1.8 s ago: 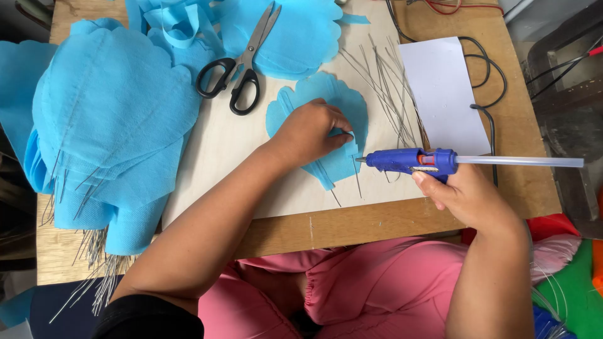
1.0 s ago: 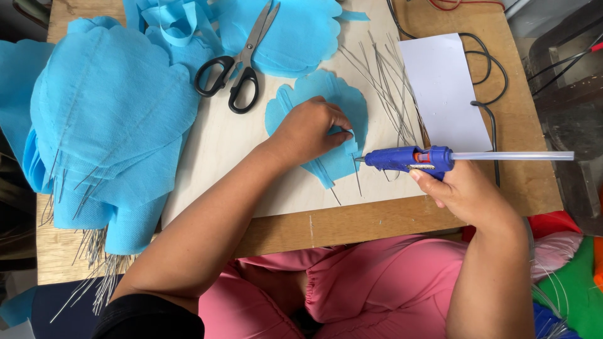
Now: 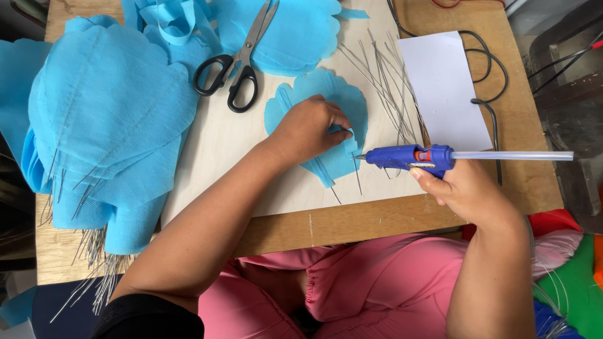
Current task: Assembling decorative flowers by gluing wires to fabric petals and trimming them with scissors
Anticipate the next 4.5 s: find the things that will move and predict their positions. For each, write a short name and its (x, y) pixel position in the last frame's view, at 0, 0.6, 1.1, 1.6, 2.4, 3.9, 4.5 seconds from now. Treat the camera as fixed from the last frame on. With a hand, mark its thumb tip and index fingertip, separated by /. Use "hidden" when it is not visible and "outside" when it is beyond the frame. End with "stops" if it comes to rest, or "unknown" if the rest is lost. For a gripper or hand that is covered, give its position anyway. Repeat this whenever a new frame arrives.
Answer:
blue hot glue gun: (416, 157) (412, 163) (419, 163) (415, 168) (409, 191) (454, 150) (454, 150)
right hand: (417, 176)/(428, 181) (414, 182)/(422, 186) (423, 183)/(427, 188) (419, 190)/(419, 186) (414, 209)/(417, 183) (376, 161)/(350, 147) (378, 169)/(355, 159)

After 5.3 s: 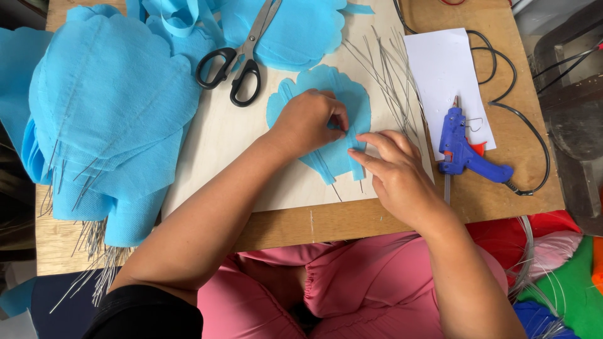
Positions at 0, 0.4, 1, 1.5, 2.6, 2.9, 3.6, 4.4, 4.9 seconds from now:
blue fabric petal with two wires: (332, 138) (332, 138) (332, 139) (332, 140) (334, 140) (334, 139) (322, 124) (322, 148) (320, 169)
left hand: (338, 136)/(343, 126) (338, 136)/(342, 126) (337, 136)/(342, 126) (337, 136)/(341, 127) (340, 136)/(343, 128) (340, 136)/(344, 127) (307, 70)/(317, 54) (322, 106)/(323, 69) (325, 121)/(319, 99)
right hand: (379, 170)/(350, 154) (379, 175)/(351, 160) (388, 181)/(356, 151) (390, 192)/(354, 153) (392, 190)/(356, 153) (383, 193)/(355, 152) (388, 183)/(355, 149) (350, 181)/(344, 167) (373, 152)/(387, 125)

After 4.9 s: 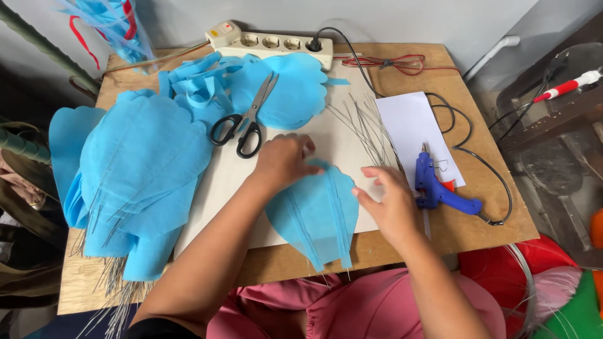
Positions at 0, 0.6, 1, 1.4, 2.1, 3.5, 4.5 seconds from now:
blue fabric petal with two wires: (314, 209) (341, 219) (362, 240) (351, 260) (385, 261) (397, 248) (382, 216)
left hand: (315, 170)/(310, 154) (358, 191)/(359, 167) (370, 215)/(371, 203) (348, 224)/(351, 218) (374, 254)/(386, 242) (356, 309)/(350, 330) (384, 285)/(379, 278)
right hand: (356, 193)/(364, 170) (373, 197)/(379, 190) (482, 183)/(488, 151) (409, 220)/(396, 217) (400, 277)/(414, 217) (401, 263)/(405, 287) (419, 203)/(436, 201)

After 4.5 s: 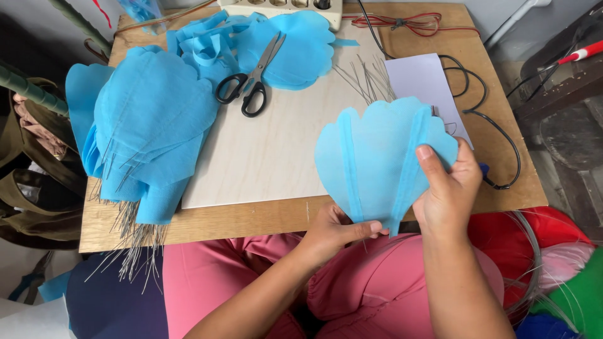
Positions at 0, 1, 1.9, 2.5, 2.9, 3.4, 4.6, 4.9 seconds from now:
blue fabric petal with two wires: (382, 162) (397, 149) (333, 197) (330, 215) stops
left hand: (380, 227)/(376, 222) outside (313, 180)/(310, 172) (314, 214)/(308, 201) (318, 212)/(318, 202) (311, 206)/(312, 199) (317, 207)/(316, 201) (306, 211)/(305, 201)
right hand: (417, 148)/(434, 146) (421, 137)/(425, 128) (351, 206)/(360, 209) (352, 215)/(386, 218) (344, 213)/(365, 219) (348, 207)/(344, 206) (350, 208)/(346, 207) (361, 207)/(364, 210)

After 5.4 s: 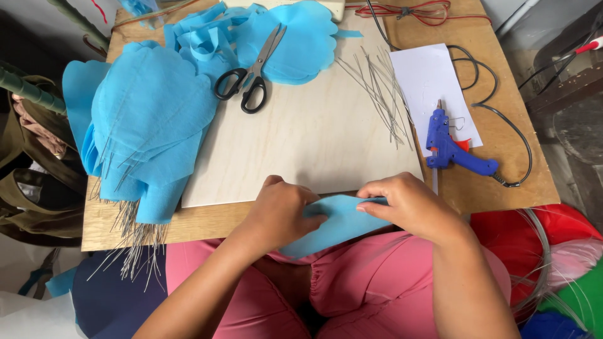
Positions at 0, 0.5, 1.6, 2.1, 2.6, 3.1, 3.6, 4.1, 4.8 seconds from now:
blue fabric petal with two wires: (334, 222) (324, 234) (341, 210) (365, 147) (322, 156) (304, 160) (307, 158) (305, 157) (292, 169)
left hand: (317, 219)/(316, 209) (338, 227)/(339, 220) (330, 213)/(335, 197) (305, 244)/(308, 245) (305, 230)/(329, 218) (344, 277)/(357, 277) (291, 212)/(304, 188) (315, 238)/(320, 176) (318, 251)/(324, 181)
right hand: (367, 207)/(360, 206) (369, 208)/(365, 213) (363, 208)/(364, 199) (389, 162)/(376, 159) (358, 187)/(348, 168) (388, 163)/(375, 147) (369, 194)/(364, 192) (348, 198)/(344, 190) (347, 205)/(340, 177)

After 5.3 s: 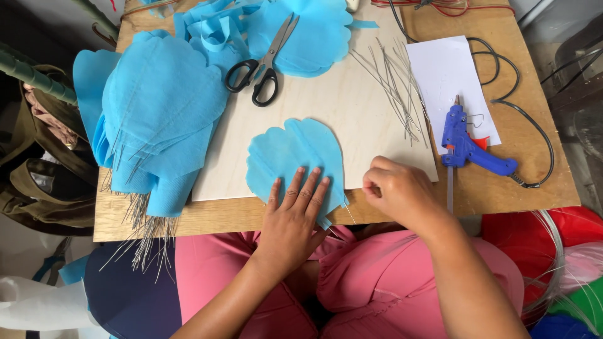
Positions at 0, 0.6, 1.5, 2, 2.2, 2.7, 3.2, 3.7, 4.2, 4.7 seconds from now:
blue fabric petal with two wires: (297, 164) (293, 163) (295, 165) (322, 189) (359, 191) (376, 164) (365, 167) (358, 153) (359, 171) (350, 179)
black-handled scissors: (266, 62) (266, 62) (266, 62) (266, 62) (266, 62) (266, 62) (266, 62) (266, 62) (266, 62) (269, 49)
left hand: (326, 231)/(329, 176) (329, 225)/(322, 173) (313, 235)/(314, 210) (353, 161)/(359, 111) (379, 177)/(383, 138) (391, 130)/(379, 140) (387, 123)/(372, 132) (368, 101)/(363, 116) (364, 108)/(362, 117) (371, 118)/(367, 122)
right hand: (370, 186)/(377, 191) (538, 162)/(532, 156) (348, 207)/(358, 207) (364, 198)/(366, 189) (414, 176)/(414, 164) (481, 117)/(476, 97) (404, 140)/(403, 140) (498, 89)/(490, 85) (244, 63)/(248, 71) (245, 70)/(265, 50)

